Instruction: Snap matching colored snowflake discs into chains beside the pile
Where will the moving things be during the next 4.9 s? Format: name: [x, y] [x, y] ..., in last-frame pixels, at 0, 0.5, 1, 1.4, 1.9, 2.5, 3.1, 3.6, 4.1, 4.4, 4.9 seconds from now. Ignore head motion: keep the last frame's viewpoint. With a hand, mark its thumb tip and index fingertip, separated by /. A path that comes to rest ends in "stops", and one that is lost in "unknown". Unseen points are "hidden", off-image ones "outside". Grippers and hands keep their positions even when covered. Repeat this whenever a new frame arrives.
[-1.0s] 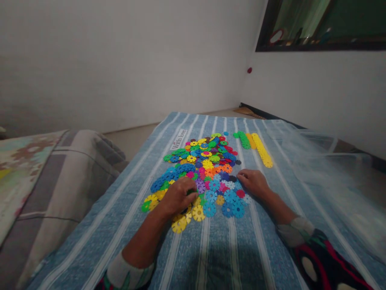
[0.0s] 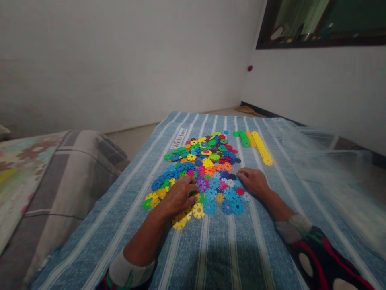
small amber snowflake disc: [220, 197] [220, 197] [220, 197] [219, 194] [218, 192] [210, 190] [210, 190] [216, 181] [255, 141] [254, 142] [252, 142]
left hand: [195, 198]/[199, 195] [195, 199]/[199, 196] [195, 195]/[198, 193] [197, 191]/[199, 193] [200, 187]/[200, 190] [209, 192]/[208, 193] [210, 192]/[209, 194] [208, 191]/[209, 192] [205, 189]/[204, 193] stops
right hand: [239, 173]/[237, 175] [223, 186]/[224, 186] [218, 203]/[220, 197] [217, 197]/[219, 196] [217, 192]/[220, 195] [212, 190]/[213, 195] [211, 192]/[208, 195] [218, 180]/[217, 182] [256, 141]/[254, 142] stops

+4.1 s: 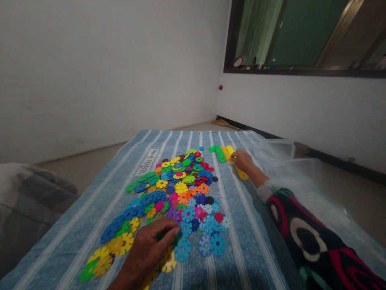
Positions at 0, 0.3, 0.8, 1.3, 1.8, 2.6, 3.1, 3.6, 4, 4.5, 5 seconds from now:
large yellow snowflake disc: [169, 262] [169, 262] [169, 262] [169, 262] [169, 262] [169, 262] [169, 262] [172, 262] [169, 264] [175, 244] [237, 176]
left hand: [179, 229]/[179, 235] [179, 229]/[178, 236] [179, 230]/[179, 237] [178, 230]/[178, 235] [170, 227]/[171, 234] [171, 233]/[170, 238] [174, 255]/[170, 249] [174, 270]/[170, 254] [171, 265]/[167, 258] [175, 240]/[165, 248] [176, 233]/[173, 235]
right hand: [232, 158]/[231, 159] [232, 158]/[231, 159] [233, 159]/[232, 159] [231, 161]/[229, 161] [196, 211]/[198, 213] [187, 241]/[186, 230] [188, 232]/[190, 228] [189, 229]/[190, 227] [189, 229]/[190, 227] [176, 243]/[178, 245] [241, 173]/[237, 176]

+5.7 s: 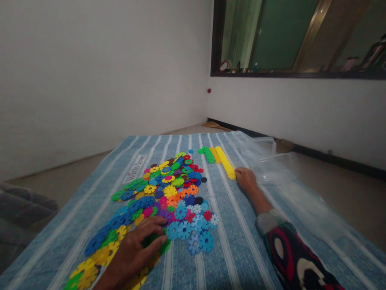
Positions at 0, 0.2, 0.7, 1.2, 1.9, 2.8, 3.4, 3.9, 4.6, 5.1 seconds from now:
left hand: [166, 237]/[162, 240] [167, 237]/[163, 239] [165, 240]/[163, 242] [165, 240]/[164, 241] [143, 235]/[145, 235] [150, 247]/[155, 233] [145, 236]/[153, 232] [145, 236]/[149, 234] [154, 231]/[157, 224] [153, 234]/[151, 238]
right hand: [238, 172]/[234, 172] [233, 170]/[236, 164] [226, 172]/[233, 162] [227, 175]/[236, 164] [218, 185]/[218, 178] [190, 219]/[190, 217] [189, 222]/[189, 220] [188, 223]/[188, 222] [188, 221]/[190, 222] [187, 225]/[188, 225]

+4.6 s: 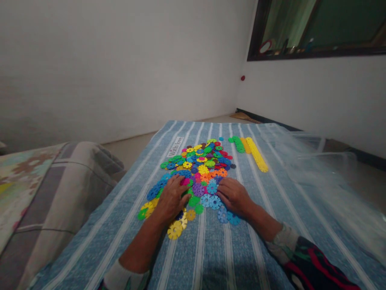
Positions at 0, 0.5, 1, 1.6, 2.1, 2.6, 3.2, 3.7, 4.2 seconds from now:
small green snowflake disc: hidden hidden hidden hidden [200, 199] [201, 199] [233, 139] [231, 140] [230, 141]
left hand: [189, 194]/[190, 189] [189, 195]/[187, 198] [193, 205]/[191, 204] [192, 209]/[190, 207] [199, 206]/[193, 206] [201, 205]/[194, 208] [192, 199]/[191, 199] [189, 198]/[189, 198] [188, 197]/[189, 198]
right hand: [217, 193]/[218, 194] [216, 195]/[216, 196] [214, 198]/[215, 199] [214, 199]/[214, 201] [203, 204]/[202, 208] [204, 207]/[200, 211] [236, 139]/[233, 141] stops

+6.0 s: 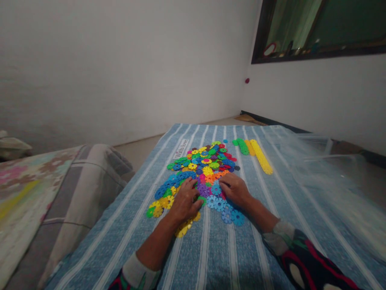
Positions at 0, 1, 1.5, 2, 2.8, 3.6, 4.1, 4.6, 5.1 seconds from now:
small green snowflake disc: [202, 201] [205, 194] [206, 193] [228, 155] [235, 143] [234, 143] [231, 143] [236, 143] [236, 143]
left hand: [201, 201]/[199, 199] [205, 194]/[202, 197] [205, 194]/[203, 197] [199, 188]/[199, 192] [195, 187]/[196, 190] [196, 188]/[196, 192] [195, 189]/[197, 192] [195, 189]/[196, 192] [184, 180]/[185, 182]
right hand: [221, 183]/[219, 187] [206, 195]/[206, 198] [206, 195]/[205, 198] [228, 160]/[226, 162] [239, 142]/[239, 143] [236, 143]/[233, 144] [233, 145]/[231, 145] [219, 171]/[218, 172] [178, 249]/[179, 238]

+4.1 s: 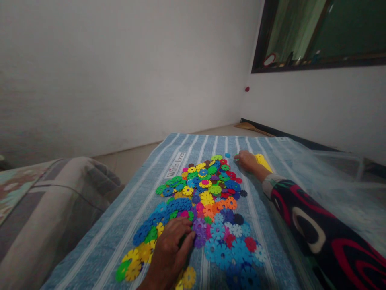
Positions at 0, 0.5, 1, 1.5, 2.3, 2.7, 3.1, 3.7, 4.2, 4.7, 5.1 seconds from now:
large yellow snowflake disc: hidden outside outside [194, 250] [197, 243] [198, 237] [202, 229] [200, 235] [199, 240] [200, 241] [279, 196]
left hand: [193, 231]/[195, 236] [193, 231]/[193, 235] [177, 217]/[179, 218] [180, 220]/[182, 221] [199, 243]/[191, 239] [194, 247]/[190, 244] [197, 266]/[191, 251] [193, 243]/[187, 246] [198, 244]/[190, 245] [199, 242]/[189, 244] [198, 239]/[189, 249]
right hand: [239, 161]/[235, 160] [223, 198]/[222, 199] outside [199, 246]/[202, 242] [201, 241]/[203, 236] [202, 236]/[205, 240] [207, 230]/[209, 236] [208, 234]/[206, 240] [208, 243]/[207, 251] [204, 244]/[204, 250] [285, 196]/[281, 197]

